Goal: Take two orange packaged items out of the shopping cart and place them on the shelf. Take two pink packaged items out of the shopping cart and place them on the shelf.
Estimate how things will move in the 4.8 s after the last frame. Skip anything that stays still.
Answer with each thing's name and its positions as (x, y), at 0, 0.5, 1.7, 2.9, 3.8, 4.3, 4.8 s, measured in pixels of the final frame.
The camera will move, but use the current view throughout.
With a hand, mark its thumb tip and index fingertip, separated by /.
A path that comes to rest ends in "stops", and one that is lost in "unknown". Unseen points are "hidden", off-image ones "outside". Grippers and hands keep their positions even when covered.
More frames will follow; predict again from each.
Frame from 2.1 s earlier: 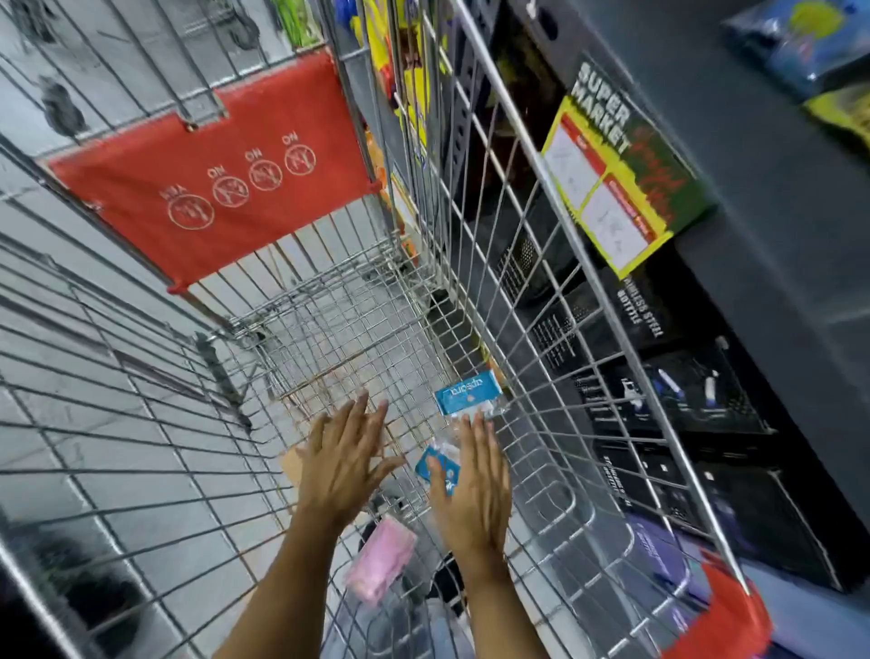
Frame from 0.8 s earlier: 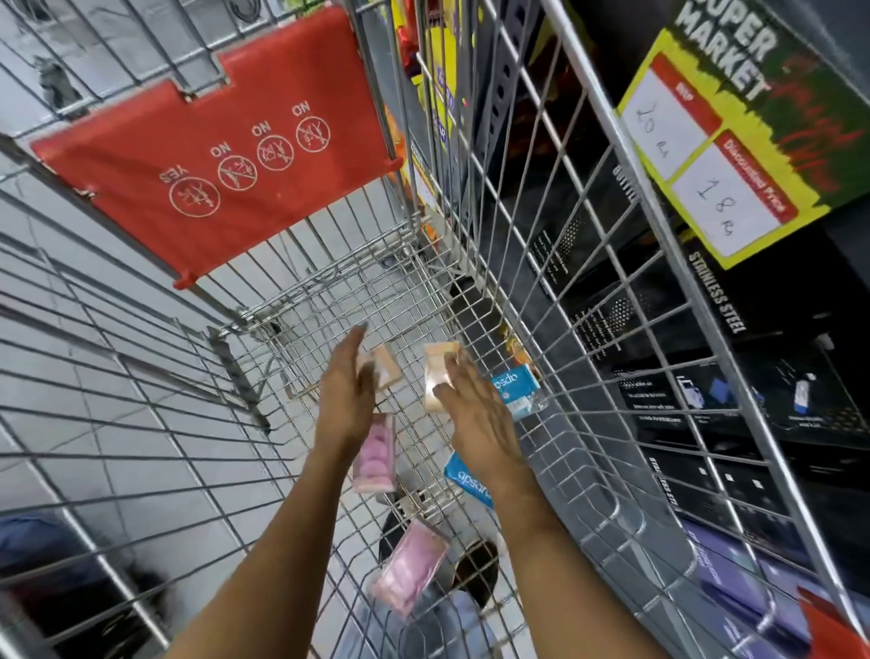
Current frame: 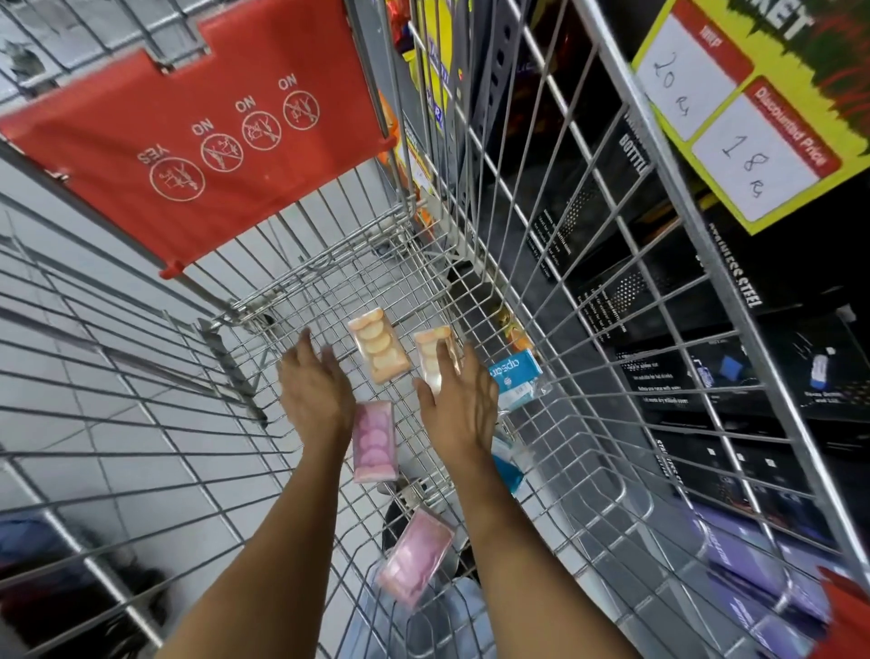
orange packet: (434, 356) (444, 341) hidden hidden hidden hidden hidden
pink packet: (374, 440) (374, 440) (374, 440) (374, 440) (374, 440) (374, 440) (381, 406)
pink packet: (416, 556) (416, 556) (416, 556) (416, 556) (416, 556) (429, 526) (443, 494)
left hand: (339, 342)/(314, 325) (400, 356)/(343, 316) unknown

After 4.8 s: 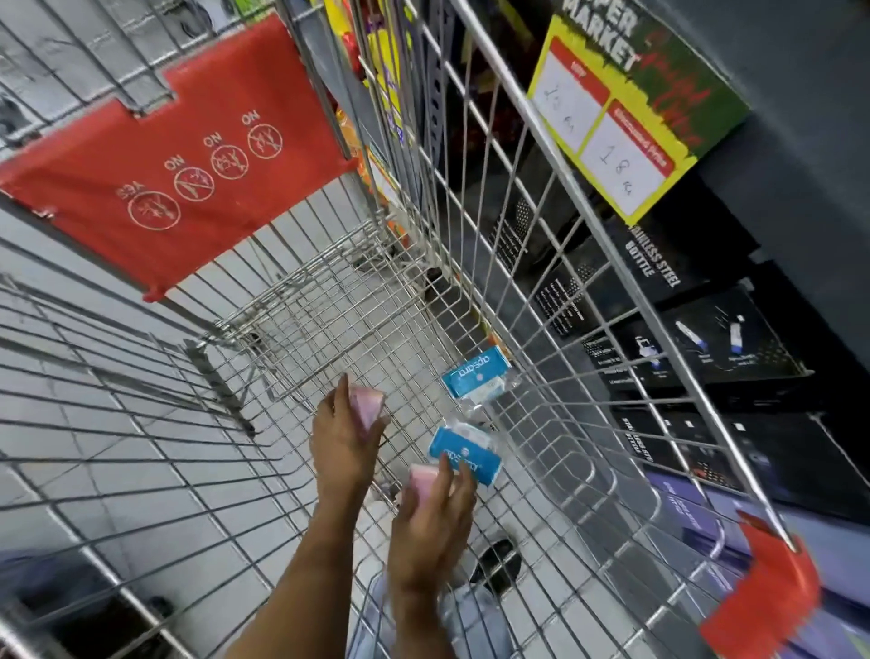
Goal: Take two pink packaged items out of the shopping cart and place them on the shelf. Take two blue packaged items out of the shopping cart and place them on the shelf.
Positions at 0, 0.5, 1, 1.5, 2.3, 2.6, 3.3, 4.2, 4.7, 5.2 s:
pink packet: (364, 409) (357, 413) (357, 379) (331, 147) outside outside outside hidden hidden hidden
pink packet: (424, 484) (421, 487) (451, 452) outside hidden hidden hidden hidden hidden hidden
left hand: (388, 419)/(343, 378) (388, 434)/(340, 394) (393, 392)/(338, 357) (439, 171)/outside unknown
right hand: (418, 468)/(445, 450) (390, 493)/(435, 464) (423, 446)/(471, 414) (609, 338)/(816, 205) unknown

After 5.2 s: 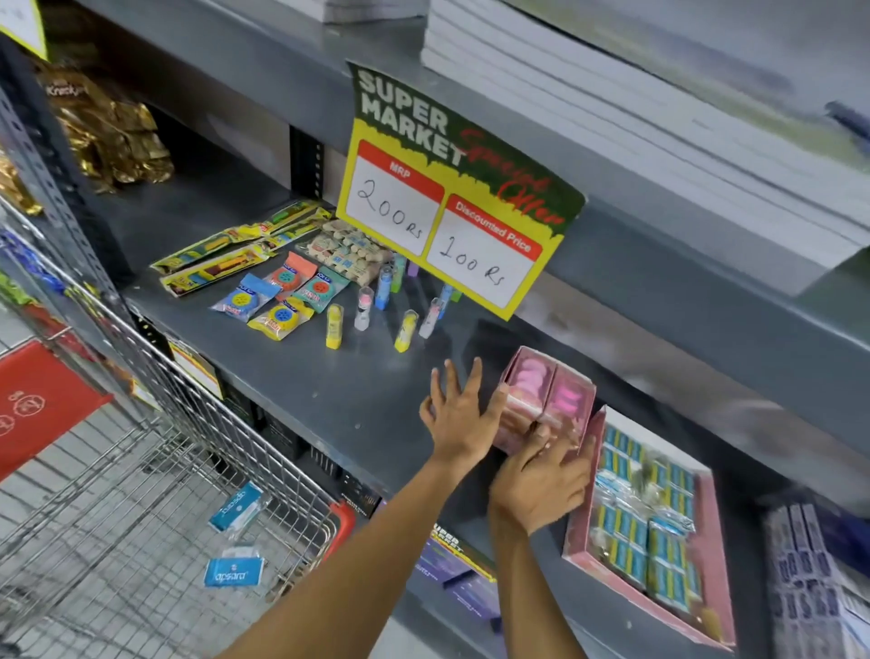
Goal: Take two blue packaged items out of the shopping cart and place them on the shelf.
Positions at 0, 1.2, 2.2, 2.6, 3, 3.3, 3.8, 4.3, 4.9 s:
blue Apsara packet: (237, 510) (237, 510) (172, 537) (181, 535) (172, 542) (155, 536) (51, 483) (208, 292) (615, 444)
blue Apsara packet: (234, 569) (234, 569) (234, 556) (231, 573) (229, 572) (228, 533) (159, 451) (316, 298) (670, 499)
left hand: (508, 389)/(479, 360) (199, 502)/(187, 483) (184, 556)/(167, 547) (194, 546)/(169, 519) (191, 551)/(147, 530) (179, 537)/(129, 524) (90, 467)/(12, 482) (253, 294)/(185, 278) (634, 473)/(600, 420)
right hand: (546, 428)/(568, 426) (228, 519)/(249, 496) (233, 566)/(234, 550) (210, 591)/(234, 549) (213, 591)/(239, 545) (204, 552)/(240, 513) (132, 469)/(183, 425) (286, 316)/(342, 297) (632, 502)/(684, 527)

